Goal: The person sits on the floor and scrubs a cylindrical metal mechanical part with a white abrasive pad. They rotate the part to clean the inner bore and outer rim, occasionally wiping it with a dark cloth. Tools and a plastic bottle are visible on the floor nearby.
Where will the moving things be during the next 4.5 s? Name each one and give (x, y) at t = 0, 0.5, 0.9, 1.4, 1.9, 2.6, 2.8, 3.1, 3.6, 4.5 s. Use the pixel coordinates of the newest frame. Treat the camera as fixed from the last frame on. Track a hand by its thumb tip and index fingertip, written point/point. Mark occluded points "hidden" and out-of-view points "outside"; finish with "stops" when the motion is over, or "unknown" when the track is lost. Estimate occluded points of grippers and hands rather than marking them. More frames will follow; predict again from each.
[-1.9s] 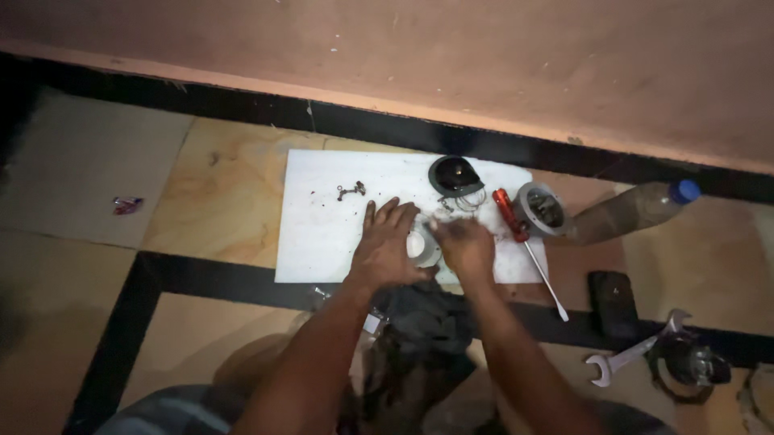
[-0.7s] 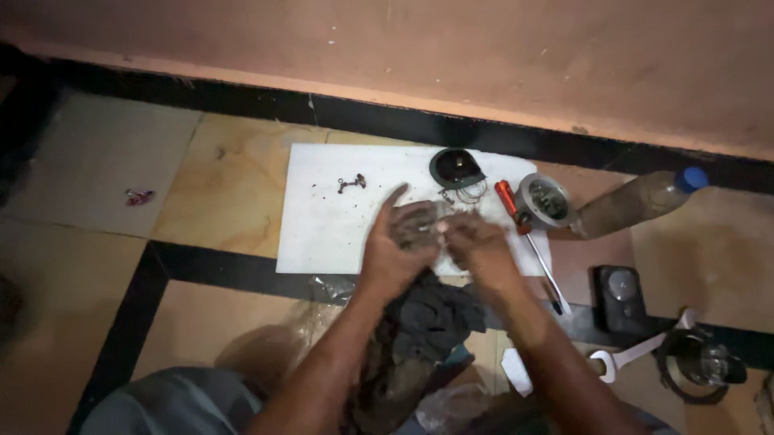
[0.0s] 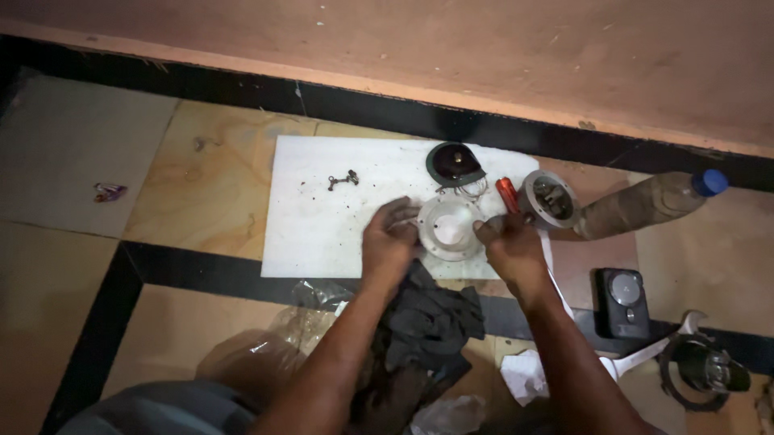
round silver metal flanged cup: (450, 228) (435, 239) (415, 217) (415, 214) (412, 214) (418, 208) (415, 211) stops
small dark flat scraping tool: hidden (467, 217) (447, 231) (424, 253) (442, 258) (454, 224) (452, 240) (453, 228) (456, 229) (433, 257)
left hand: (414, 226)/(411, 196) (395, 193)/(448, 188) (370, 178)/(429, 167) (382, 183)/(429, 166) (379, 181)/(426, 162) (383, 181)/(429, 162) (379, 181)/(427, 161) (382, 184)/(427, 164) (381, 183)/(427, 163) (374, 182)/(427, 165)
right hand: (477, 226)/(485, 238) (456, 224)/(479, 192) (441, 245)/(444, 223) (424, 243)/(424, 231) (433, 249)/(429, 236) (430, 237)/(435, 223) (429, 245)/(428, 228) (428, 240)/(430, 225) (432, 241)/(437, 229) (426, 242)/(428, 232)

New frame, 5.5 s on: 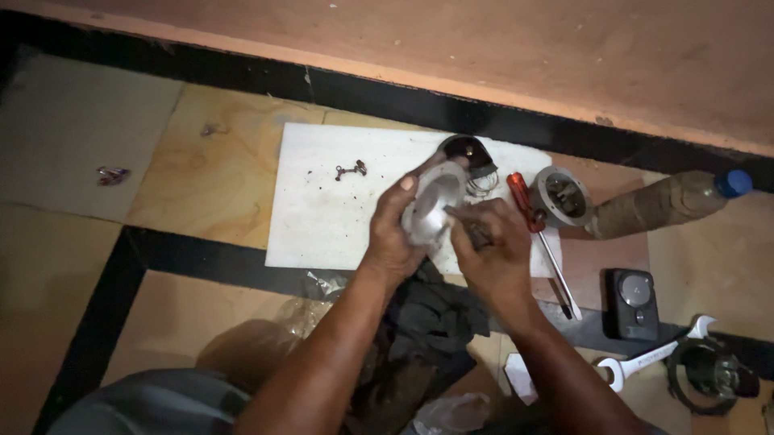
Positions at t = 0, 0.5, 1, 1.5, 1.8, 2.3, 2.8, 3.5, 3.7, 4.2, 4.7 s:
small dark flat scraping tool: (468, 224) (458, 209) (474, 224) (467, 235) (444, 248) (455, 243) (466, 234) (465, 232) (448, 244) (459, 245) (475, 213)
left hand: (405, 178)/(441, 153) (406, 168)/(462, 163) (405, 171)/(452, 159) (406, 173)/(455, 168) (407, 173)/(452, 168) (401, 174)/(449, 167) (404, 172)/(451, 169) (401, 173)/(449, 166) (405, 174)/(458, 174) stops
right hand: (439, 235)/(443, 224) (455, 221)/(450, 220) (452, 231)/(453, 214) (443, 228)/(447, 212) (443, 238)/(440, 219) (439, 238)/(440, 221) (443, 236)/(445, 223) (443, 236)/(444, 222) (438, 235)/(439, 225) (441, 230)/(448, 225) (465, 220)/(467, 210)

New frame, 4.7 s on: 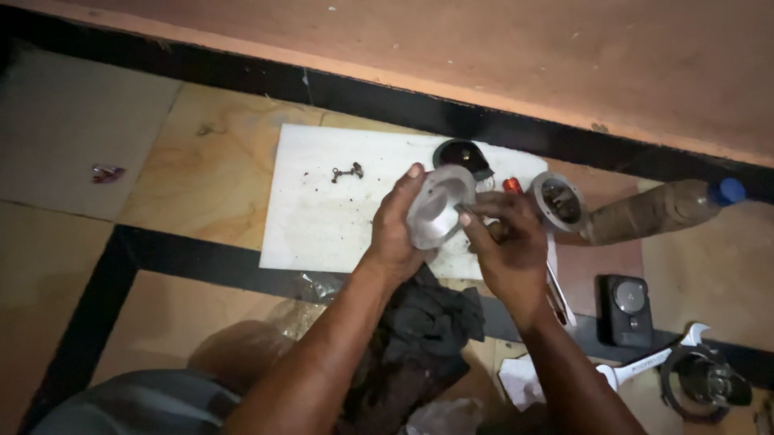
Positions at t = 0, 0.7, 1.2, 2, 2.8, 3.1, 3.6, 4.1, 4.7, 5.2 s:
round silver metal flanged cup: (440, 207) (441, 198) (430, 194) (433, 205) (447, 208) (449, 210) (447, 214) (450, 204) (435, 202) (442, 208)
small dark flat scraping tool: (474, 214) (482, 208) (462, 229) (469, 230) (482, 217) (484, 224) (480, 231) (480, 206) (466, 235) (473, 226)
left hand: (411, 168)/(454, 175) (401, 174)/(458, 159) (393, 181)/(442, 150) (404, 174)/(458, 159) (423, 178)/(457, 180) (429, 180)/(461, 188) (427, 187)/(458, 190) (421, 160)/(473, 178) (400, 172)/(450, 150) (419, 190)/(463, 160)
right hand: (464, 221)/(466, 211) (461, 215)/(466, 200) (433, 230)/(435, 222) (450, 236)/(450, 229) (458, 224)/(461, 222) (461, 227)/(467, 222) (458, 232)/(465, 231) (478, 215)/(477, 215) (447, 225)/(447, 217) (445, 233)/(447, 217)

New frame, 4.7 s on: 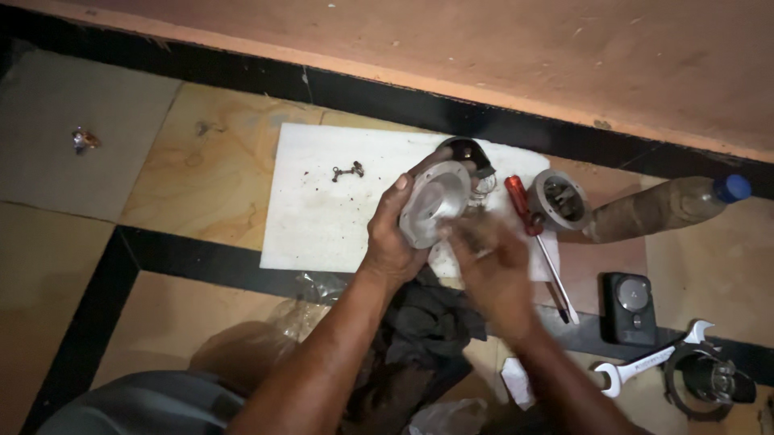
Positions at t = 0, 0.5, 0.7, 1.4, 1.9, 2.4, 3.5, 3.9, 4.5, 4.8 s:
round silver metal flanged cup: (435, 203) (442, 209) (446, 212) (442, 215) (443, 213) (443, 215) (445, 220) (444, 220) (437, 212) (436, 215)
left hand: (400, 174)/(450, 151) (419, 191)/(463, 161) (427, 192)/(465, 169) (417, 188)/(463, 168) (408, 187)/(456, 163) (411, 185)/(456, 162) (427, 189)/(468, 173) (425, 188)/(466, 174) (407, 183)/(453, 168) (410, 186)/(456, 170)
right hand: (447, 226)/(448, 218) (445, 234)/(447, 218) (446, 235)/(449, 224) (446, 232)/(451, 225) (450, 229)/(454, 217) (445, 232)/(448, 216) (456, 230)/(457, 220) (447, 239)/(453, 233) (449, 247)/(455, 245) (450, 242)/(454, 241)

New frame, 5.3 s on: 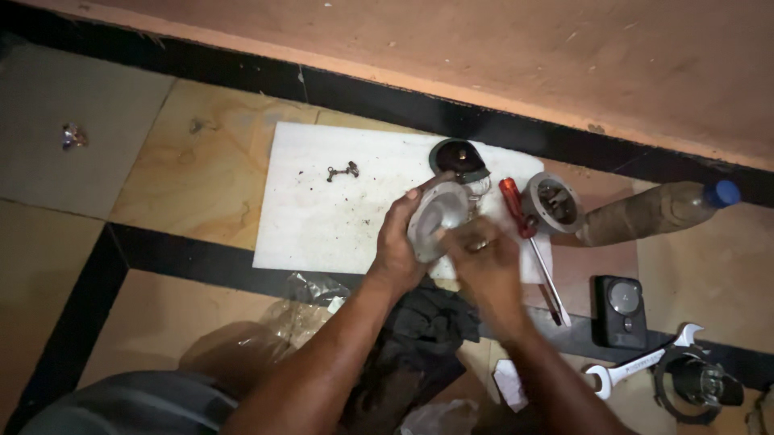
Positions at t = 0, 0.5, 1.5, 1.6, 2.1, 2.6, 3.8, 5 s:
round silver metal flanged cup: (438, 221) (418, 210) (462, 272) (454, 267) (458, 267) (445, 268) (445, 254) (451, 267)
small dark flat scraping tool: (464, 242) (481, 232) (489, 230) (468, 257) hidden hidden hidden hidden
left hand: (411, 189)/(452, 175) (366, 177)/(425, 154) (448, 208)/(496, 228) (440, 214)/(495, 229) (444, 206)/(479, 237) (435, 204)/(482, 222) (433, 208)/(484, 217) (439, 223)/(473, 226)
right hand: (444, 226)/(452, 228) (455, 239)/(458, 234) (447, 239)/(456, 226) (448, 241)/(457, 228) (460, 239)/(460, 228) (449, 249)/(446, 229) (451, 234)/(466, 222) (450, 233)/(454, 219)

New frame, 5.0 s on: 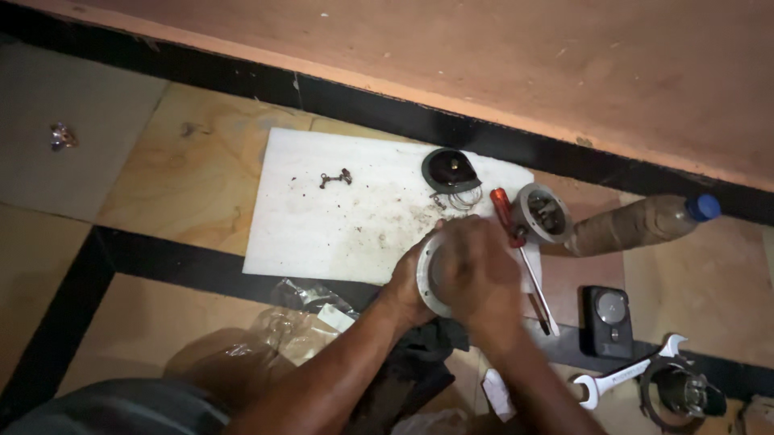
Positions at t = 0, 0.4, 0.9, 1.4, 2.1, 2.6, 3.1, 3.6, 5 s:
round silver metal flanged cup: (443, 272) (437, 267) (437, 271) (435, 266) (417, 241) (466, 261) (451, 255) (448, 265) (446, 258)
small dark flat scraping tool: hidden hidden hidden hidden (503, 235) (491, 228) hidden hidden (472, 232)
left hand: (432, 228)/(465, 231) (426, 227)/(463, 234) (432, 228)/(471, 233) (429, 230)/(471, 241) (376, 186)/(454, 187) (420, 217)/(480, 223) (428, 223)/(474, 228) (434, 227)/(475, 215) (427, 221)/(464, 226)
right hand: (443, 238)/(448, 224) (440, 244)/(447, 229) (439, 247)/(441, 233) (432, 247)/(439, 230) (485, 236)/(491, 224) (475, 233)/(473, 215) (454, 237)/(457, 224) (452, 242)/(454, 227) (445, 242)/(450, 232)

